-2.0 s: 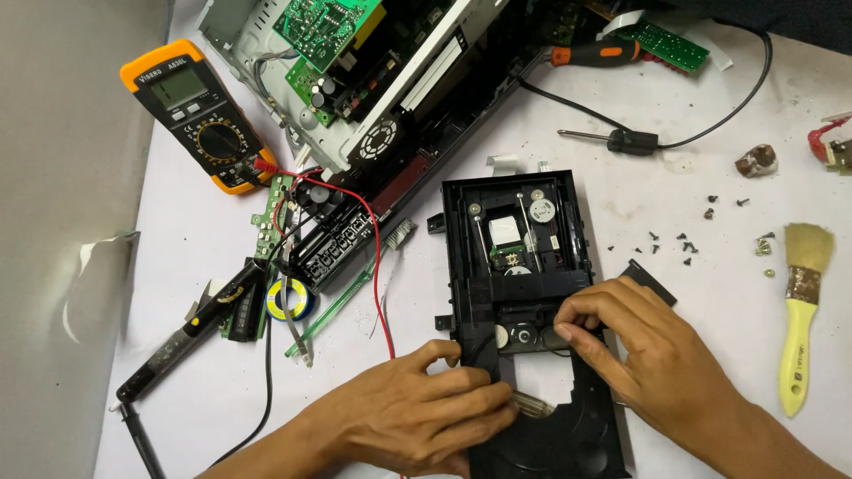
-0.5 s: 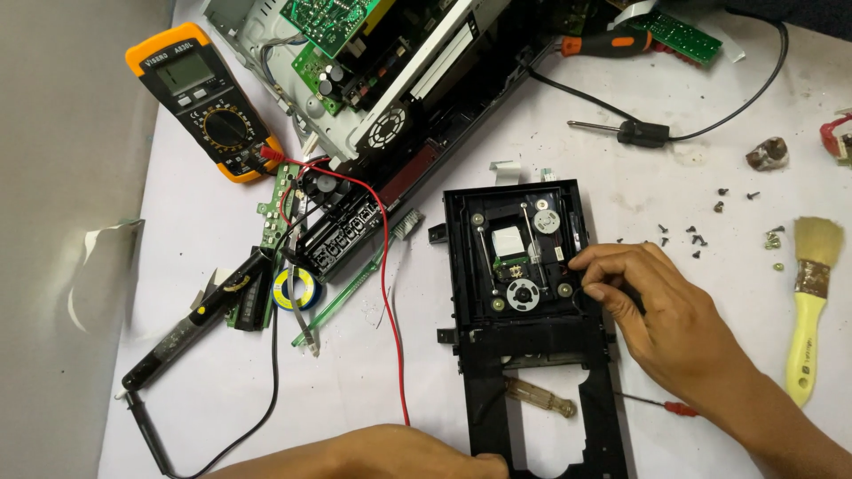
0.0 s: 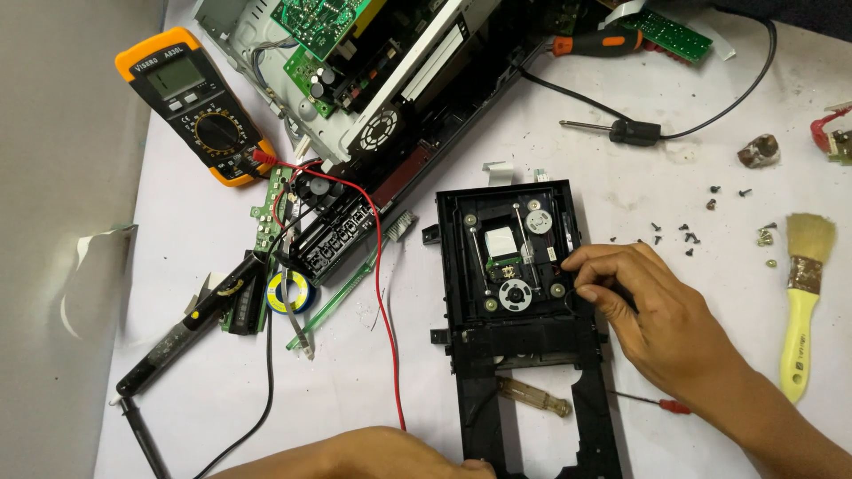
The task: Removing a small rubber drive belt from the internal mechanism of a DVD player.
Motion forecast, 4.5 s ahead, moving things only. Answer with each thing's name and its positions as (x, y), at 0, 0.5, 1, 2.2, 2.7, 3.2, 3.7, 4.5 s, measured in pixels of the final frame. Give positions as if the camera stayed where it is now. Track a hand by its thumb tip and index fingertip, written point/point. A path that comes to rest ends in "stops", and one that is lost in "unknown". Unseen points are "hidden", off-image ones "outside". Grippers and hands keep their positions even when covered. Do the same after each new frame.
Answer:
small black rubber drive belt: hidden hidden (584, 301) (593, 288) (591, 291) (558, 317) (488, 343) (474, 338)
right hand: (586, 290)/(584, 290) (588, 290)/(584, 290) (593, 287)/(584, 287) (599, 281)/(591, 280) (596, 281)/(590, 281) (563, 315)/(565, 297) (503, 333)/(514, 319) (484, 330)/(491, 314)

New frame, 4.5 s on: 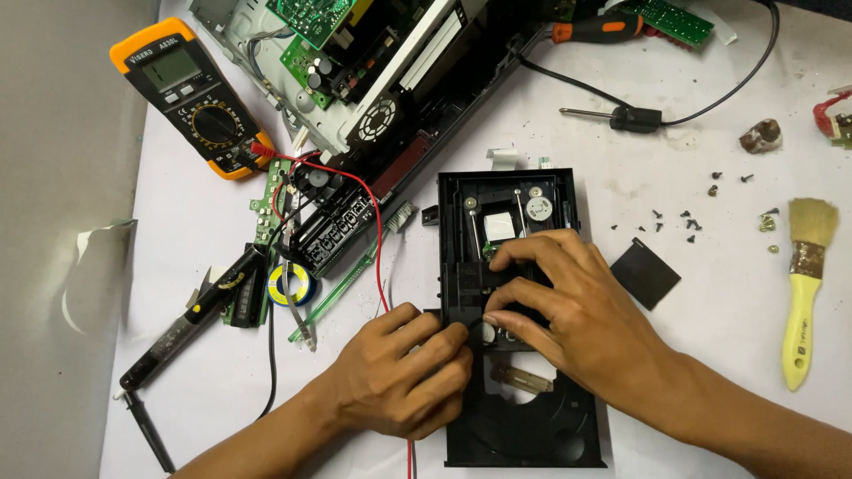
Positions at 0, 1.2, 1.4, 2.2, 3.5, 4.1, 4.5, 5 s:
black DVD drive mechanism with sliding tray: (516, 314) (518, 314) (516, 313) (516, 314) (516, 312) (515, 314) (515, 313) (529, 286)
small black rubber drive belt: (479, 326) (482, 327) (479, 324) (485, 327) (482, 327) (477, 324) (479, 325) (493, 301)
left hand: (469, 378)/(464, 360) (482, 383)/(491, 352) (483, 385)/(489, 354) (499, 386)/(491, 355) (493, 386)/(486, 357) (497, 394)/(487, 361) (495, 386)/(484, 361) (505, 362)/(502, 334)
right hand: (488, 318)/(496, 303) (491, 316)/(503, 303) (486, 316)/(496, 305) (532, 319)/(503, 318) (496, 326)/(499, 312) (486, 314)/(499, 304) (493, 317)/(507, 307) (499, 295)/(510, 281)

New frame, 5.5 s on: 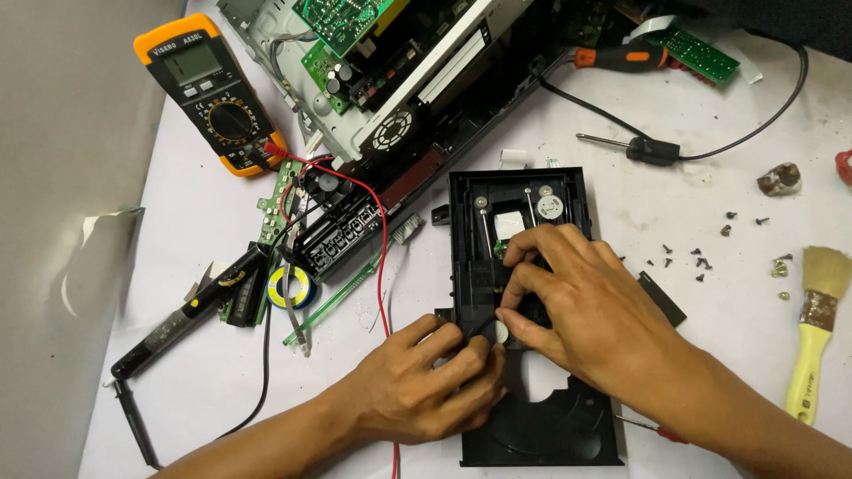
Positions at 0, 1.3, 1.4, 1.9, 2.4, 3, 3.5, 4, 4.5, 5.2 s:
left hand: (508, 387)/(496, 356) (478, 371)/(481, 339) (472, 368)/(477, 336) (470, 365)/(478, 338) (473, 367)/(485, 339) (471, 373)/(482, 344) (474, 373)/(493, 339) (470, 371)/(481, 344) (483, 387)/(500, 350) (500, 401)/(511, 349)
right hand: (501, 318)/(514, 306) (504, 316)/(515, 302) (507, 317)/(519, 301) (508, 329)/(509, 312) (512, 322)/(502, 307) (525, 318)/(516, 304) (512, 320)/(505, 306) (502, 325)/(501, 311) (510, 325)/(502, 316) (517, 332)/(502, 309)

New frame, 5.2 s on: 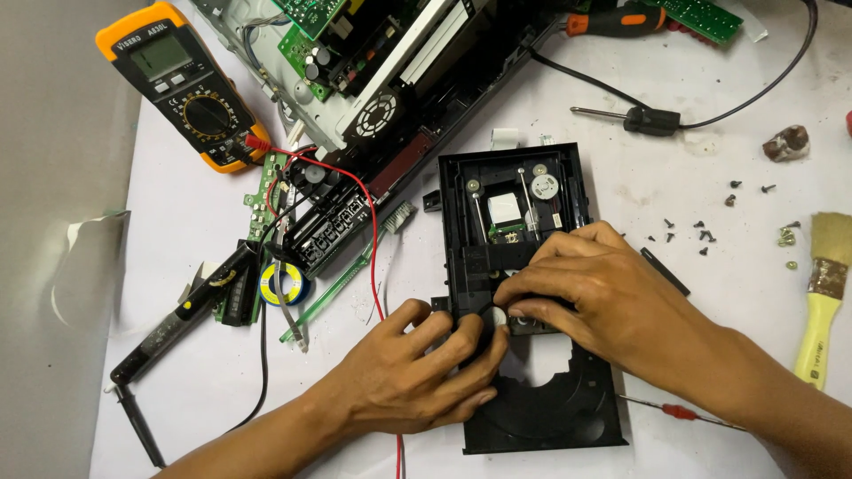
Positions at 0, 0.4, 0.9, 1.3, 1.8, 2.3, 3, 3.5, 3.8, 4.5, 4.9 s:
right hand: (514, 318)/(498, 297) (516, 317)/(502, 300) (530, 295)/(502, 302) (508, 298)/(499, 304) (515, 291)/(501, 295) (513, 291)/(500, 296) (514, 294)/(503, 300) (535, 278)/(506, 280) (542, 276)/(511, 278) (507, 298)/(497, 277) (497, 301)/(497, 280)

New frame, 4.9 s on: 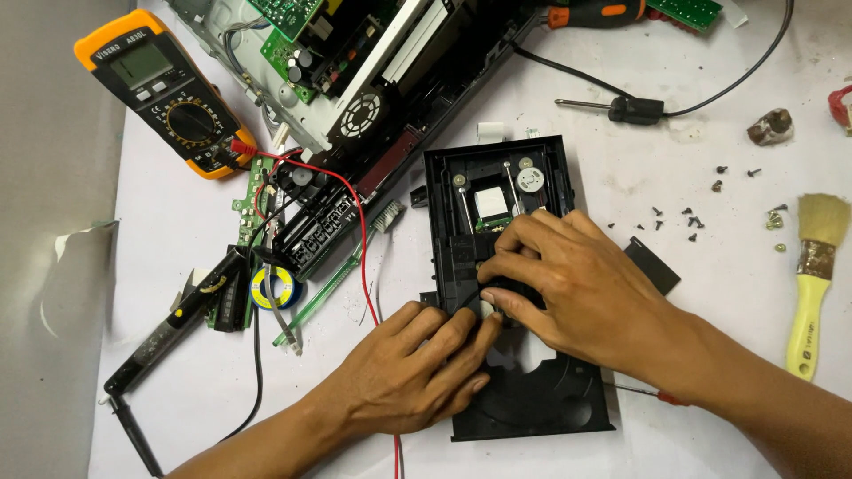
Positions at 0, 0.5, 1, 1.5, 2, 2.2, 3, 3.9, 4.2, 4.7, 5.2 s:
left hand: (490, 375)/(492, 322) (489, 370)/(490, 328) (488, 369)/(490, 331) (488, 367)/(489, 333) (484, 376)/(492, 346) (489, 376)/(491, 344) (482, 376)/(510, 351) (492, 380)/(489, 331) (488, 373)/(489, 337) (469, 368)/(503, 349) (482, 373)/(490, 346)
right hand: (486, 295)/(485, 274) (486, 291)/(496, 282) (495, 282)/(506, 275) (482, 288)/(493, 278) (488, 277)/(496, 271) (487, 282)/(495, 276) stops

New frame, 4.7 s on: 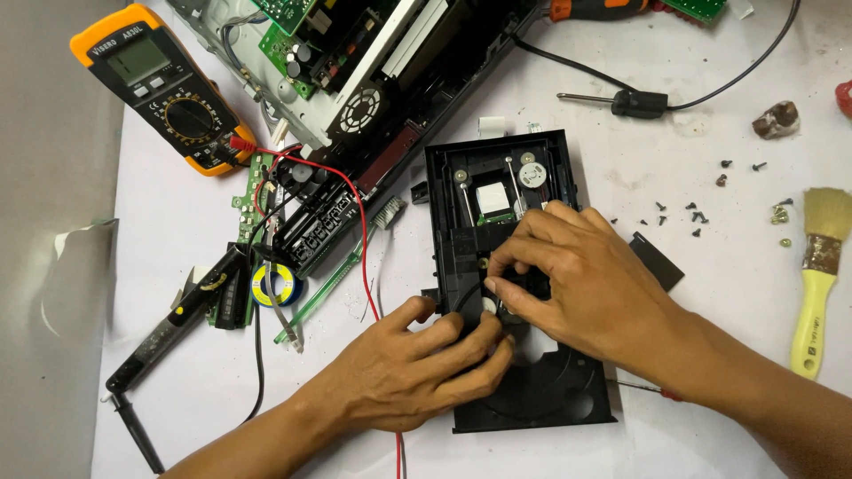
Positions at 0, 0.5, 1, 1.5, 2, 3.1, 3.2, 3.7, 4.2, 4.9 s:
left hand: (472, 365)/(505, 346) (484, 370)/(493, 343) (475, 375)/(500, 346) (484, 373)/(506, 345) (489, 378)/(505, 351) (492, 377)/(502, 351) (491, 377)/(502, 350) (493, 380)/(504, 348) (502, 383)/(515, 340) (486, 384)/(520, 360)

